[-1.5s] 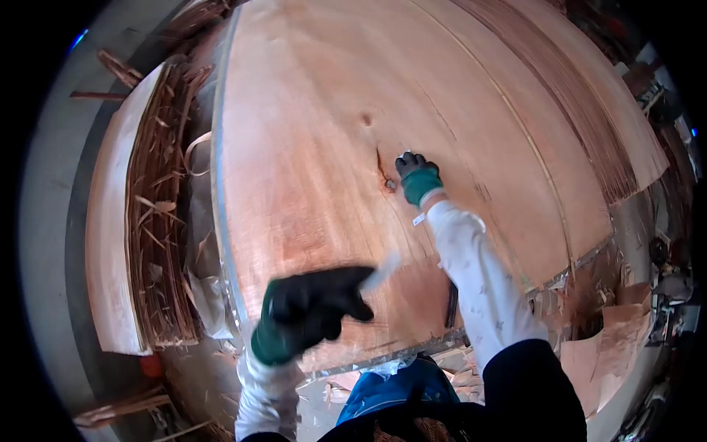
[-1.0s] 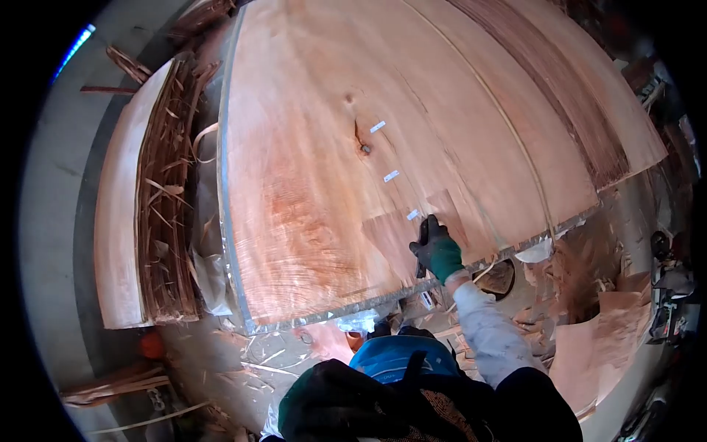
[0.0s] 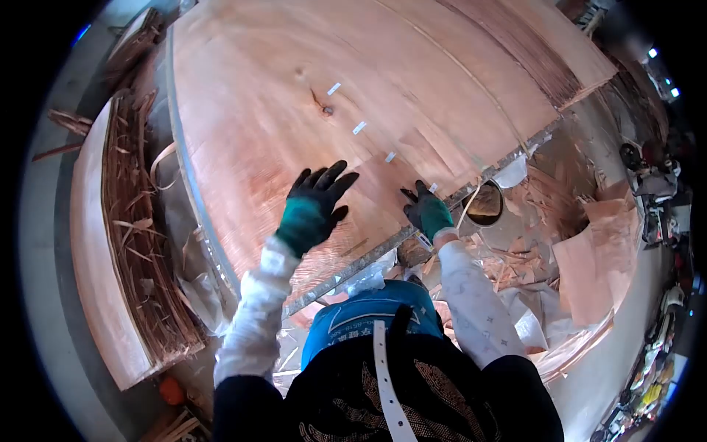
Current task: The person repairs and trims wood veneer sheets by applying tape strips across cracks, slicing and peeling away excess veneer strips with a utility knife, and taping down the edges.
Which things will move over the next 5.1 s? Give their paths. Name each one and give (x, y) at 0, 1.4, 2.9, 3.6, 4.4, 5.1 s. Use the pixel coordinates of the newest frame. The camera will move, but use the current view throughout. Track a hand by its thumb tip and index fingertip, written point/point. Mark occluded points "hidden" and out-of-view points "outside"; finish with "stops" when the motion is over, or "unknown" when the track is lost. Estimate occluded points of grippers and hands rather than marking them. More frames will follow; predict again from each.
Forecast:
black utility knife: hidden (387, 135) (384, 170) (408, 220) (417, 223) (425, 227)
left hand: (345, 210)/(356, 176) (374, 146)/(368, 131) (374, 148)/(369, 132) (382, 186)/(390, 173) (362, 395)/(402, 386) (388, 222)/(393, 211)
right hand: (410, 205)/(418, 183) (385, 174)/(388, 156) (397, 188)/(393, 185) (405, 234)/(400, 217) (434, 290)/(435, 276) (397, 237)/(402, 219)

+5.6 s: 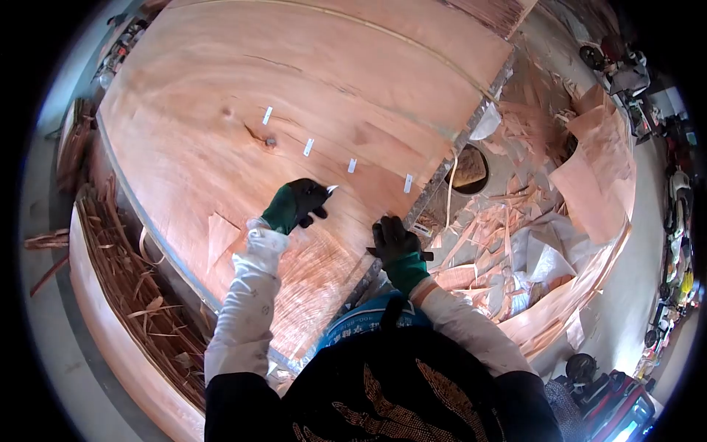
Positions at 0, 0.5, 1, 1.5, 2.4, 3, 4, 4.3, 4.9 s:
black utility knife: (400, 254) (372, 198) (369, 201) (376, 196) hidden hidden (289, 199) (282, 141) (267, 130)
triangular veneer piece: (221, 238) (221, 238) (221, 238) (221, 238) (221, 238) (213, 242) (256, 213) (249, 147) (227, 128)
white tape strip: (330, 190) (342, 171) hidden hidden (336, 175) stops
left hand: (324, 194)/(326, 195) (328, 183)/(330, 175) (291, 179)/(283, 183) (237, 328)/(247, 295) (205, 410)/(192, 391) (221, 263)/(200, 248) (228, 218)/(228, 201) (218, 168)/(214, 155) (246, 142)/(240, 127)
right hand: (374, 251)/(379, 227) (360, 198)/(344, 176) (341, 199)/(339, 175) (346, 192)/(340, 174) (360, 301)/(350, 282) (364, 292)/(348, 277) (284, 210)/(288, 205) (273, 151)/(278, 151) (266, 135)/(265, 127)

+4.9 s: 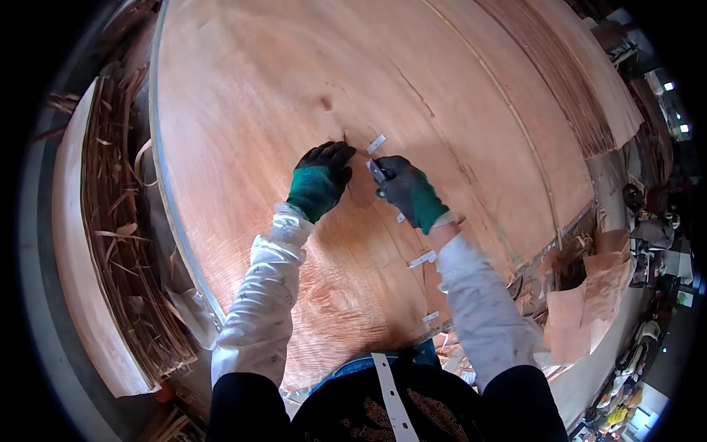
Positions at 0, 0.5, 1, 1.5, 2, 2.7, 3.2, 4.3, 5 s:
black utility knife: (378, 172) (381, 185) (383, 197) (388, 167) (381, 183) (371, 205) (369, 213) (374, 209) (413, 217)
triangular veneer piece: (359, 168) (349, 155) (364, 165) (364, 165) (364, 165) (354, 173) (262, 171) (250, 172) (250, 172)
white tape strip: hidden hidden hidden hidden hidden hidden hidden (367, 177) (350, 193)
left hand: (348, 172)/(351, 149) (345, 173)/(349, 146) (347, 184)/(359, 173) (344, 188)/(355, 168) (347, 188)/(359, 173) (349, 184)/(356, 171) (256, 169)/(238, 144) (366, 179)/(373, 173) (338, 202)/(337, 191)
right hand: (376, 179)/(377, 165) (350, 177)/(353, 167) (390, 210)/(381, 200) (368, 170)/(360, 166) (381, 191)/(376, 184) (375, 210)/(375, 185) (372, 214)/(376, 188) (377, 213)/(376, 187) (363, 204)/(357, 185)

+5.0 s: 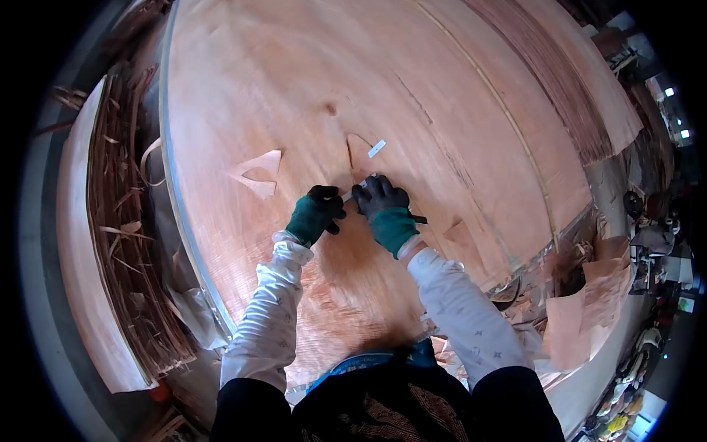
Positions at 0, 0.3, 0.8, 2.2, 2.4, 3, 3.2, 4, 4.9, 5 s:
black utility knife: (411, 218) (408, 220) (401, 210) (353, 189) (389, 244) (478, 391) (479, 388) (485, 361) (335, 327) (334, 324)
white tape strip: (351, 193) (337, 196) (355, 136) (346, 144) stops
left hand: (340, 201)/(339, 192) (325, 192)/(321, 188) (353, 136)/(352, 137) (324, 232)/(312, 209) (327, 232)/(314, 209) (333, 224)/(329, 214) (325, 274)/(321, 263) outside (452, 408)/(453, 408) (456, 400)/(459, 399)
right hand: (364, 205)/(359, 187) (364, 206)/(357, 187) (371, 202)/(362, 183) (316, 188)/(317, 170) (311, 306)/(304, 285) (461, 401)/(464, 391) (475, 397)/(477, 387) (473, 369)/(467, 358) (339, 332)/(332, 322) (338, 330)/(333, 320)

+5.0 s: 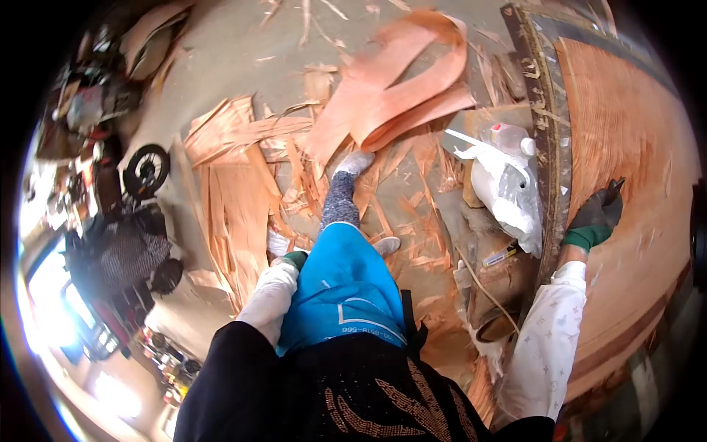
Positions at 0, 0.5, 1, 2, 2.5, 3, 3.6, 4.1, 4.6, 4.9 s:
black utility knife: (614, 190) (614, 177) (616, 186) (613, 187) (612, 188) (610, 185) (466, 344) (415, 383) outside outside
long curled veneer strip: (389, 91) (389, 91) (389, 91) (393, 83) (391, 96) (451, 244) (462, 326) (379, 362) (471, 424) (505, 411)
left hand: (309, 263)/(305, 264) (315, 299)/(315, 299) (294, 268)/(291, 259) (354, 153)/(354, 152) (323, 201)/(325, 197) (332, 298)/(337, 286) (393, 388)/(402, 376) (333, 391)/(342, 389) (347, 359)/(350, 339) (407, 362)/(421, 340)
right hand: (606, 189)/(611, 186) (605, 179)/(609, 176) (606, 176)/(610, 183) (607, 193)/(613, 184) (605, 191)/(614, 183) (606, 197)/(612, 191) (455, 354)/(449, 339) (400, 382)/(402, 382) outside outside

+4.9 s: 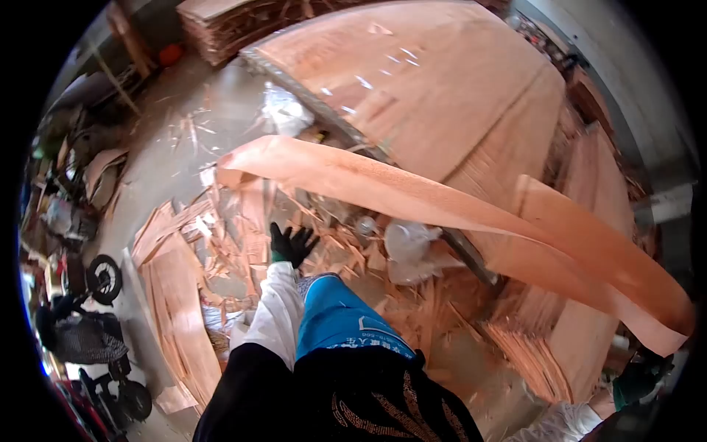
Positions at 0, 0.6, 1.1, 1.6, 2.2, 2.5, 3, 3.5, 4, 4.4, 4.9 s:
black utility knife: (584, 288) (615, 352) (594, 300) (614, 242) hidden hidden hidden (522, 66) (511, 107) (518, 130) (475, 60)
long curled veneer strip: (453, 210) (496, 280) (495, 228) (527, 210) (495, 143) (491, 100) (453, 55) (454, 57) (444, 54) stops
small rectangular veneer piece: (376, 108) (376, 108) (376, 108) (376, 108) (376, 108) (376, 108) (376, 108) (376, 108) (376, 108) (378, 110) (354, 136)
left hand: (269, 222)/(290, 223) (302, 160)/(316, 159) (320, 88)/(312, 79) (508, 103)/(491, 77) (504, 49)/(487, 36) (580, 40)/(577, 27) (554, 84)/(543, 79) (522, 130)/(512, 127) (481, 134)/(469, 129) (411, 110)/(397, 98) (374, 126)/(373, 128)
right hand: (653, 350)/(665, 344) (613, 349)/(615, 342) (596, 296)/(597, 296) (613, 236)/(613, 238) (594, 149)/(594, 145) (581, 95)/(580, 90) (555, 50)/(554, 46) (524, 70)/(520, 66) (515, 110)/(509, 109) (525, 134)/(517, 133) (474, 65)/(469, 60)

